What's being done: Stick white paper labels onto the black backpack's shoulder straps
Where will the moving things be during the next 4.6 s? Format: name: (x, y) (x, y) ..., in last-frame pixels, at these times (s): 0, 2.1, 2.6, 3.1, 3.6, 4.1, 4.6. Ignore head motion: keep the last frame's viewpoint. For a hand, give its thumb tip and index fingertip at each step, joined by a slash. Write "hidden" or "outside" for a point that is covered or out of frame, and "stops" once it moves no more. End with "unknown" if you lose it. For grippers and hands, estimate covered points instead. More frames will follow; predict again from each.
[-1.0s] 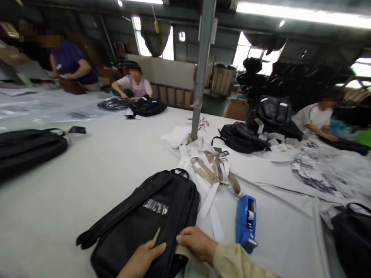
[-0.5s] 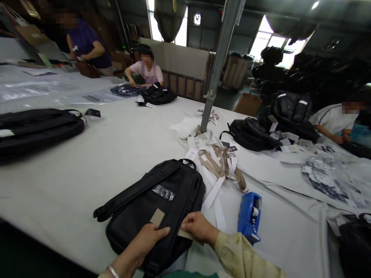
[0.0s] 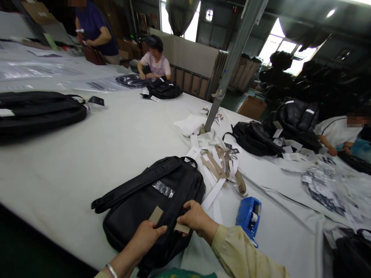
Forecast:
black backpack: (155, 210) (167, 187) (165, 191) (163, 194) (153, 208) (154, 206) (155, 206)
right hand: (178, 221)/(182, 207) (187, 219)/(188, 211) (256, 230)/(255, 231) unknown

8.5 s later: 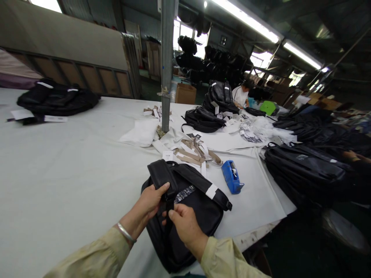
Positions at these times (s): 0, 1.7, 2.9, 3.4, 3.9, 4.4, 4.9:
black backpack: (184, 212) (181, 211) (178, 196) (178, 196) (183, 201) (190, 207) (185, 209)
white paper strip with brown backing: hidden hidden hidden (220, 167) (185, 240) (167, 234) (165, 230)
left hand: (171, 184)/(168, 187) (140, 243)/(142, 258) unknown
right hand: (168, 212)/(165, 216) (162, 220)/(159, 204) unknown

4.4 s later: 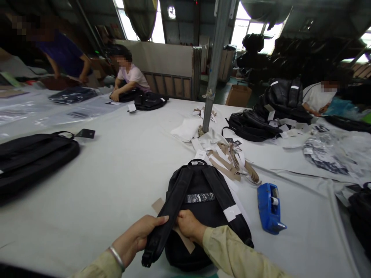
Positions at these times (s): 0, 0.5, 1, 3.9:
black backpack: (203, 215) (197, 213) (195, 214) (201, 213)
white paper strip with brown backing: (176, 228) (177, 223) (167, 211) (177, 213)
left hand: (171, 217)/(165, 226) (169, 217)/(166, 220) (171, 220)/(169, 222) (178, 214)/(172, 220)
right hand: (167, 217)/(166, 221) (183, 224)/(184, 225) (170, 209)/(170, 206) (249, 229)/(247, 232)

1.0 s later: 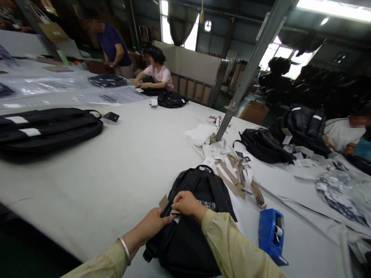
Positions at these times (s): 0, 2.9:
white paper strip with brown backing: (170, 208) (180, 213)
left hand: (172, 219)/(170, 221) (181, 215)/(173, 219)
right hand: (173, 207)/(174, 205) (249, 252)/(246, 255)

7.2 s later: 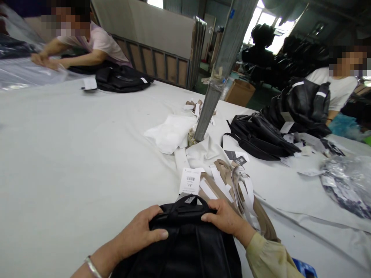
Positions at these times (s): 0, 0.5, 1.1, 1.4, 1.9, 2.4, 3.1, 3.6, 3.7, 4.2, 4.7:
black backpack: (183, 246) (183, 243) (182, 240) (184, 239) (186, 238) (189, 237) (184, 237) (179, 234) (182, 232) (177, 249) outside
left hand: (167, 227)/(162, 223) (152, 210)/(158, 208) (159, 200)/(158, 200) (149, 219)/(161, 213) (160, 221)/(170, 206) (175, 231)/(177, 222) (166, 213)/(168, 204) (163, 202)/(165, 190) (174, 221)/(181, 201) (168, 247)/(179, 223) outside
right hand: (204, 218)/(208, 219) (205, 215)/(211, 218) (206, 214)/(211, 215) (206, 213)/(213, 215) (208, 220)/(209, 218) (207, 221)/(203, 214) (208, 203)/(213, 209) (187, 228)/(187, 202) (187, 228)/(187, 202) (181, 233)/(182, 207) outside

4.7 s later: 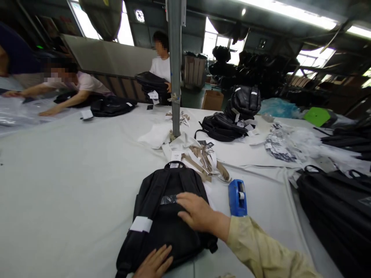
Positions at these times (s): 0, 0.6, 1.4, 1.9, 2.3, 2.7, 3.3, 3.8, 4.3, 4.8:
black backpack: (168, 216) (171, 214) (173, 216) (173, 220) (172, 218) (176, 223) (174, 220) (177, 212) stops
left hand: (156, 271)/(176, 259) (138, 270)/(162, 245) outside (150, 239)/(151, 251) (150, 246)/(153, 245) (161, 269)/(167, 251) (157, 264)/(153, 246) (156, 241)/(161, 236) (153, 243)/(157, 238) (154, 228)/(151, 223)
right hand: (179, 219)/(175, 206) (198, 245)/(190, 238) (172, 248)/(166, 242) (169, 250)/(162, 247) (136, 256)/(126, 261) (145, 241)/(140, 245) (147, 229)/(143, 232) (145, 234)/(146, 233) (154, 233)/(150, 232) (150, 214)/(149, 213)

